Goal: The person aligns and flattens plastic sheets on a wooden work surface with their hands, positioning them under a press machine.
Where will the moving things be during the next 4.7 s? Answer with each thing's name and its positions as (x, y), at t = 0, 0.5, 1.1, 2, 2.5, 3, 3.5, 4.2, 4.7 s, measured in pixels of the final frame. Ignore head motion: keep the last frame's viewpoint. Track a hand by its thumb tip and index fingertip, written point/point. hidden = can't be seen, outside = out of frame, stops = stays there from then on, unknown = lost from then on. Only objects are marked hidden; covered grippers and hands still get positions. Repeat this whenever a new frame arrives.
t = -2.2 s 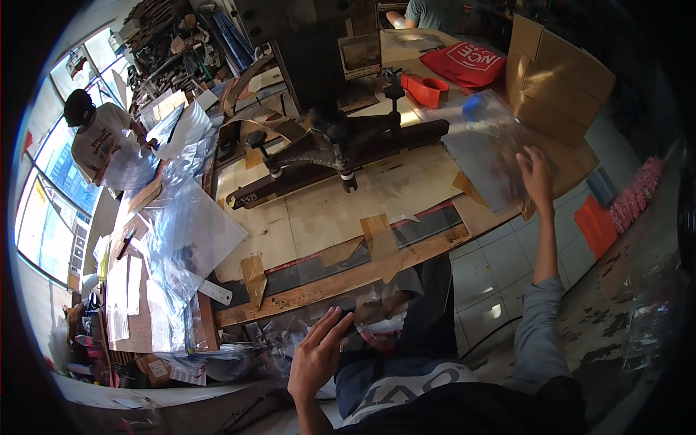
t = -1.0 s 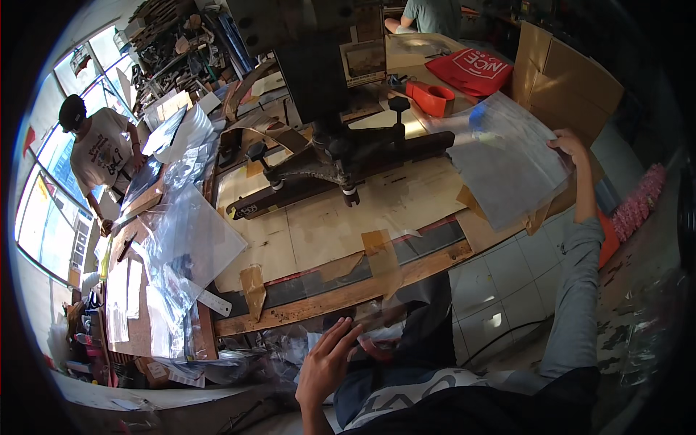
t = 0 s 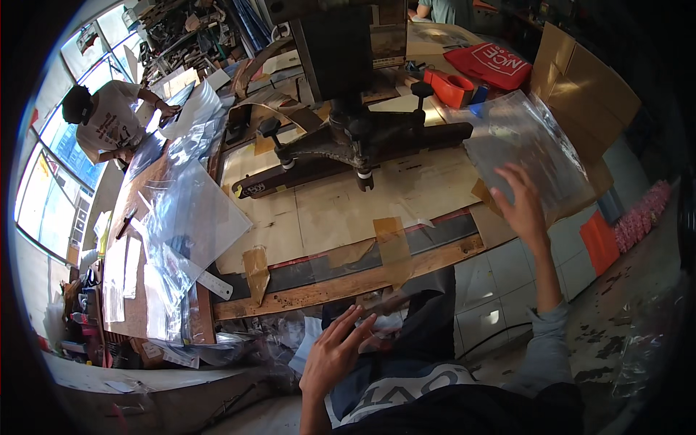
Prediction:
clear plastic sheet: (383, 285) (385, 293) (375, 244) (387, 257) (376, 230) stops
left hand: (363, 342)/(373, 315) (363, 360)/(368, 333) (326, 214)/(330, 185) (342, 252)/(324, 218) (326, 219)/(310, 195) stops
right hand: (494, 192)/(498, 169) (431, 208)/(433, 184) (430, 194)/(422, 180) (442, 227)/(443, 205) (426, 184)/(424, 170) (424, 183)/(419, 168) (427, 185)/(421, 164) (431, 186)/(427, 165) (422, 193)/(426, 167)

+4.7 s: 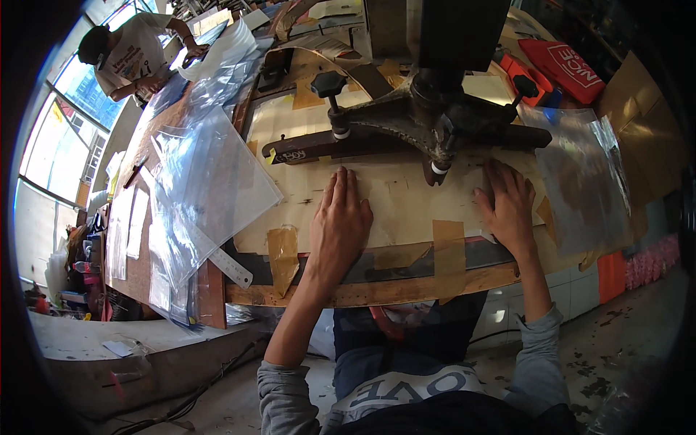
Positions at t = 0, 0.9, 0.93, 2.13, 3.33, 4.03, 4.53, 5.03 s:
right hand: (478, 193)/(490, 166) (477, 185)/(489, 163) (478, 185)/(489, 164) (483, 182)/(488, 171) stops

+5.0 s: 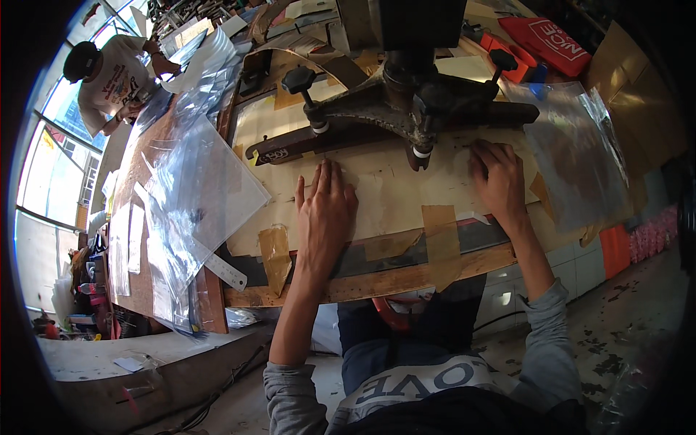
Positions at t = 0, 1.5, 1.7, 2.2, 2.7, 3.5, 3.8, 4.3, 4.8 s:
clear plastic sheet: (412, 208) (412, 214) (412, 214) (412, 214) (412, 214) (412, 214) (412, 214) (411, 238) (422, 306)
right hand: (477, 159)/(476, 150) (456, 271)/(452, 242) (457, 272)/(453, 244) (457, 272)/(454, 244) (456, 272)/(453, 244) (457, 266)/(454, 239) (434, 280)/(448, 242) (456, 266)/(451, 250) (479, 302)/(474, 288)

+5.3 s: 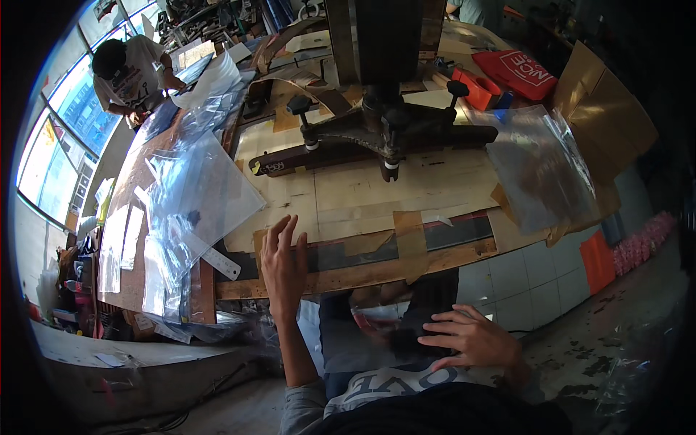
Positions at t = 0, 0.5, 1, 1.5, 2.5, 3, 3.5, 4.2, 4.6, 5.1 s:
clear plastic sheet: (375, 299) (395, 254) (413, 186) (441, 160) (504, 210) (513, 66) (481, 40) hidden hidden hidden
left hand: (312, 242)/(301, 221) (316, 222)/(306, 216) (273, 156)/(268, 142) (312, 156)/(320, 150) (414, 247)/(413, 226) (390, 270)/(398, 259) (414, 275)/(403, 258) (399, 275)/(409, 262) (365, 288)/(374, 280) (337, 273)/(341, 265)
right hand: (435, 350)/(427, 330) (465, 203)/(468, 195) (546, 140)/(538, 132) (547, 157)/(538, 139) (587, 219)/(582, 211) (577, 80)/(574, 77) (516, 47)/(521, 44) (509, 222)/(526, 195) (522, 180)/(526, 181) (527, 127)/(522, 114)

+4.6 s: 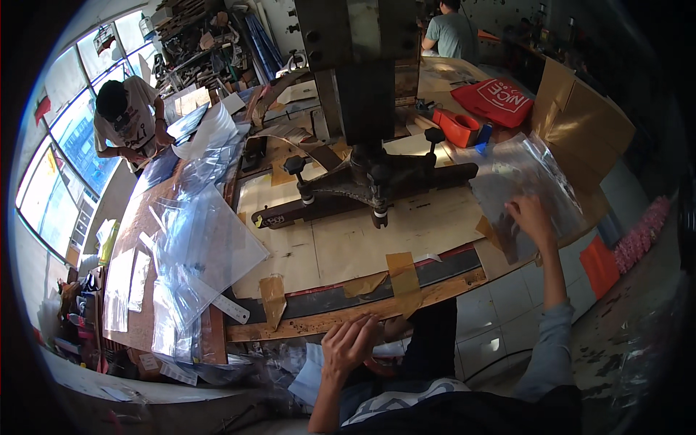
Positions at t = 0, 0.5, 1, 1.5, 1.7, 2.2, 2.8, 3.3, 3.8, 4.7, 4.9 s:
clear plastic sheet: (524, 196) (523, 195) (526, 196) (525, 198) (528, 199) (523, 199) (522, 199) (522, 200) (531, 186) (554, 169) (501, 242)
left hand: (368, 325)/(376, 318) (341, 313)/(344, 306) (343, 313)/(346, 305) (342, 315)/(345, 306) (341, 314)/(345, 305) (512, 279)/(523, 252) (512, 278)/(521, 255) (513, 278)/(522, 255) (509, 279)/(519, 253) (512, 254)/(510, 229) (446, 330)/(455, 317)
right hand: (509, 208)/(513, 207) (511, 154)/(506, 142) (517, 157)/(514, 143) (516, 159)/(509, 145) (516, 158)/(511, 146) (512, 157)/(510, 144) (517, 154)/(515, 141) (526, 150)/(527, 142) (555, 120)/(556, 113) (627, 80)/(614, 69) (577, 134)/(568, 129)

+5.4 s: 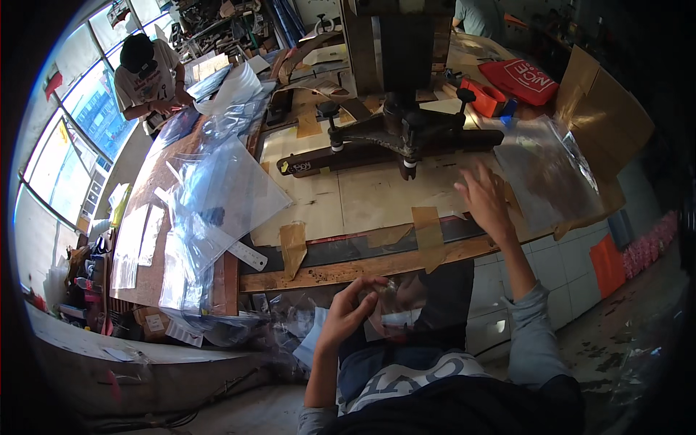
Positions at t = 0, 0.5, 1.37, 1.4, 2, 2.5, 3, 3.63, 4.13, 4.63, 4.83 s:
clear plastic sheet: (426, 256) (415, 272) (406, 252) (406, 252) (406, 252) (397, 248) (401, 222) stops
left hand: (376, 295)/(383, 283) (360, 288)/(368, 278) (351, 267)/(356, 255) (351, 267)/(356, 255) (347, 268)/(352, 256) (349, 269)/(344, 252) (395, 247)/(395, 220) (399, 252)/(396, 224) (399, 252)/(397, 224) unknown
right hand: (460, 183)/(467, 170) (435, 233)/(443, 203) (429, 216)/(436, 187) (429, 216)/(436, 187) (427, 219)/(435, 187) (429, 220)/(435, 190) (422, 235)/(435, 211) (430, 238)/(436, 214) stops

